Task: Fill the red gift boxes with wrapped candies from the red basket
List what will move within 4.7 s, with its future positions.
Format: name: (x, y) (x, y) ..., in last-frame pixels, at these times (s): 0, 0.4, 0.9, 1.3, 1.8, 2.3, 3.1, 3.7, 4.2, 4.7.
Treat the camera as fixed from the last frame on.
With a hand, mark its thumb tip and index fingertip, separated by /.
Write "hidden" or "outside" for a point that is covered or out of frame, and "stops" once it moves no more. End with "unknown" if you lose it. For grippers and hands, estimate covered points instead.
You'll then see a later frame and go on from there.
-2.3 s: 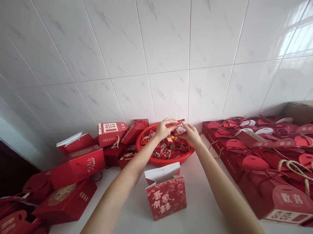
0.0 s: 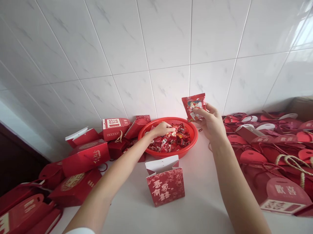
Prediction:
red floral gift box with white characters: (165, 183) (165, 183) (165, 183) (165, 183) (167, 185) (168, 166) (171, 174) (169, 172) (167, 160) (165, 162)
red candy packet with cartoon print: (195, 107) (188, 112) (172, 132) (171, 133) (184, 129) (175, 132) (169, 157) hidden hidden hidden
small dark red wrapped candy: hidden (171, 129) (158, 159) hidden hidden hidden hidden hidden hidden hidden
left hand: (178, 130)/(166, 132) (174, 127)/(171, 132) (158, 158)/(157, 162) (162, 150)/(168, 157) (165, 167)/(172, 159) (162, 153)/(169, 152) (169, 173)/(171, 149) (164, 168)/(170, 153) (155, 150)/(156, 133) (152, 145)/(155, 135)
right hand: (193, 108)/(196, 106) (187, 114)/(189, 110) (172, 141)/(171, 128) (170, 143)/(173, 132) (184, 135)/(183, 126) (174, 135)/(173, 129) (171, 162)/(166, 163) (173, 160)/(165, 138) (167, 150)/(161, 143) (165, 145)/(161, 143)

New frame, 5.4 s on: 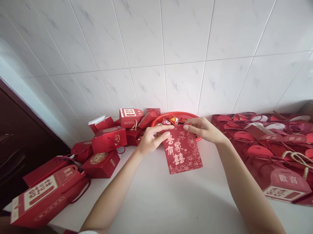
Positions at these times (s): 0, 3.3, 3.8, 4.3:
plain red gift box with oval window: (102, 124) hidden hidden (115, 98)
right hand: (184, 126)/(190, 135) (225, 164)/(221, 167) (222, 166)/(220, 170) (219, 167)/(218, 172)

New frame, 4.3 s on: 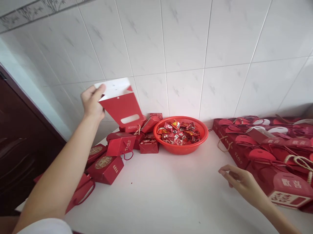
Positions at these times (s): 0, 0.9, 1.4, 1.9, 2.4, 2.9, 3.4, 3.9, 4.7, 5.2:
plain red gift box with oval window: (121, 104) (184, 168) stops
bunch of red and gold candy packets: hidden hidden hidden (184, 127) (189, 117) (195, 118) (194, 118) (191, 120) (192, 120) (202, 118)
left hand: (107, 82)/(105, 91) (179, 144)/(181, 144) (180, 131)/(181, 130) unknown
right hand: (220, 171)/(220, 176) (196, 162)/(189, 153) (192, 127)/(190, 127) (182, 134)/(181, 125) (187, 120)/(188, 120) (194, 117)/(194, 117) (194, 117)/(193, 118) (191, 118)/(190, 120) (190, 119)/(189, 117) (203, 116)/(205, 116)

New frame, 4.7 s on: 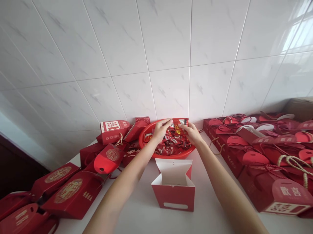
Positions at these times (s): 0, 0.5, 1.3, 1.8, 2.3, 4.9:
plain red gift box with oval window: (174, 190) (174, 190) (174, 190) (174, 190) (174, 190) (195, 182)
bunch of red and gold candy packets: (180, 125) (192, 121) (193, 121) (193, 121) (189, 116) hidden
small red wrapped candy: hidden hidden hidden (181, 127) (171, 122) hidden
left hand: (174, 121)/(173, 118) (185, 141)/(188, 141) (184, 140)/(188, 142) (181, 128)/(180, 131) (170, 121)/(171, 118) (194, 172)/(190, 179)
right hand: (178, 124)/(177, 122) (192, 119)/(195, 119) (194, 119)/(196, 120) (194, 119)/(195, 120) (188, 113)/(189, 113) unknown

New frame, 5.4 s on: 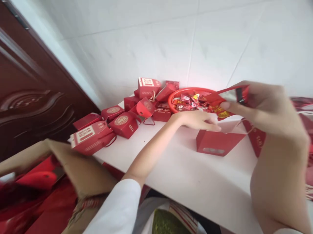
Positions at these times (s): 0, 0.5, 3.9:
plain red gift box with oval window: (219, 139) (213, 134) (223, 133)
bunch of red and gold candy packets: (229, 101) (236, 98) hidden
left hand: (223, 132)/(214, 133) (213, 129)/(216, 120) (199, 107)/(203, 105)
right hand: (221, 104)/(225, 103) (231, 97)/(234, 101) (220, 127)/(209, 125)

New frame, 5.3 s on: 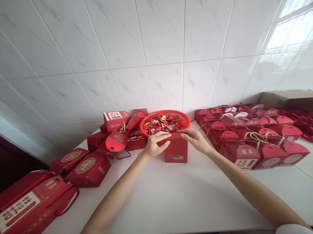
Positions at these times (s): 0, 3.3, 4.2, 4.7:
red gift box with cream label and rope handle: (116, 121) (133, 99) (179, 153) (175, 157)
left hand: (169, 140)/(172, 136) (132, 105)/(117, 85) (180, 169)/(168, 138) (174, 147)/(172, 153)

